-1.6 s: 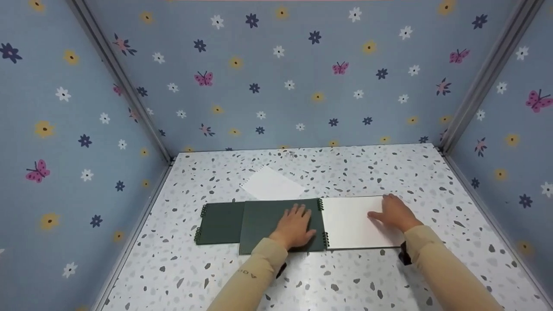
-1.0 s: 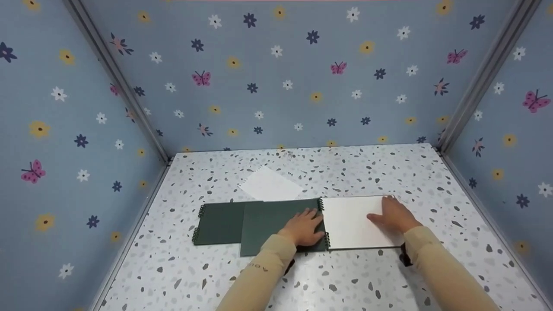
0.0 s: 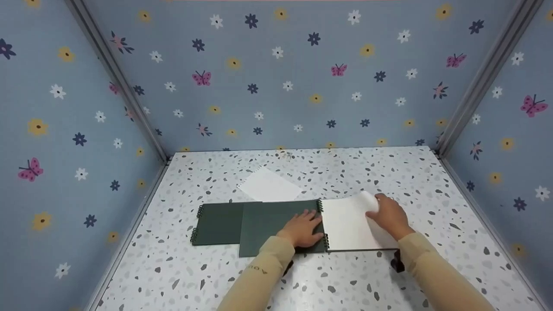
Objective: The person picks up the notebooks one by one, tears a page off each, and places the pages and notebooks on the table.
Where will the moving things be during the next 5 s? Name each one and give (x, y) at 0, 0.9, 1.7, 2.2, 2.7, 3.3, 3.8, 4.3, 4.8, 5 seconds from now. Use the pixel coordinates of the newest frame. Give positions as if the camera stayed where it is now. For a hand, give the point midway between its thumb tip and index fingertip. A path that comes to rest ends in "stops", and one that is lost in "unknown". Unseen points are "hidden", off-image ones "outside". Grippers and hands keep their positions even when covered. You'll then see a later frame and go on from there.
large white notebook page: (361, 222) (366, 221) (367, 220) (366, 224) (366, 227) (372, 229) (385, 229) (392, 223) (413, 193) (421, 186)
right hand: (365, 201) (394, 207) (396, 205) (394, 215) (394, 218) (398, 222) (415, 222) (423, 214) (436, 204) (437, 200)

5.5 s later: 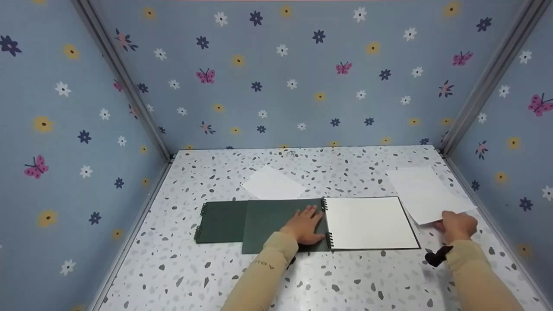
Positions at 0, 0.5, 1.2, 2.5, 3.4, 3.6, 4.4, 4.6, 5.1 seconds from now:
large dark green spiral notebook: (328, 225) (328, 225) (328, 225) (328, 225) (342, 221) (353, 220) (369, 209) (370, 214) (368, 221)
left hand: (317, 219) (317, 219) (300, 219) (257, 219) (282, 194) (301, 195) (350, 220) (349, 230) (341, 236)
right hand: (441, 211) (435, 225) (414, 210) (374, 225) (373, 216) (375, 205) (387, 182) (398, 192) (400, 220)

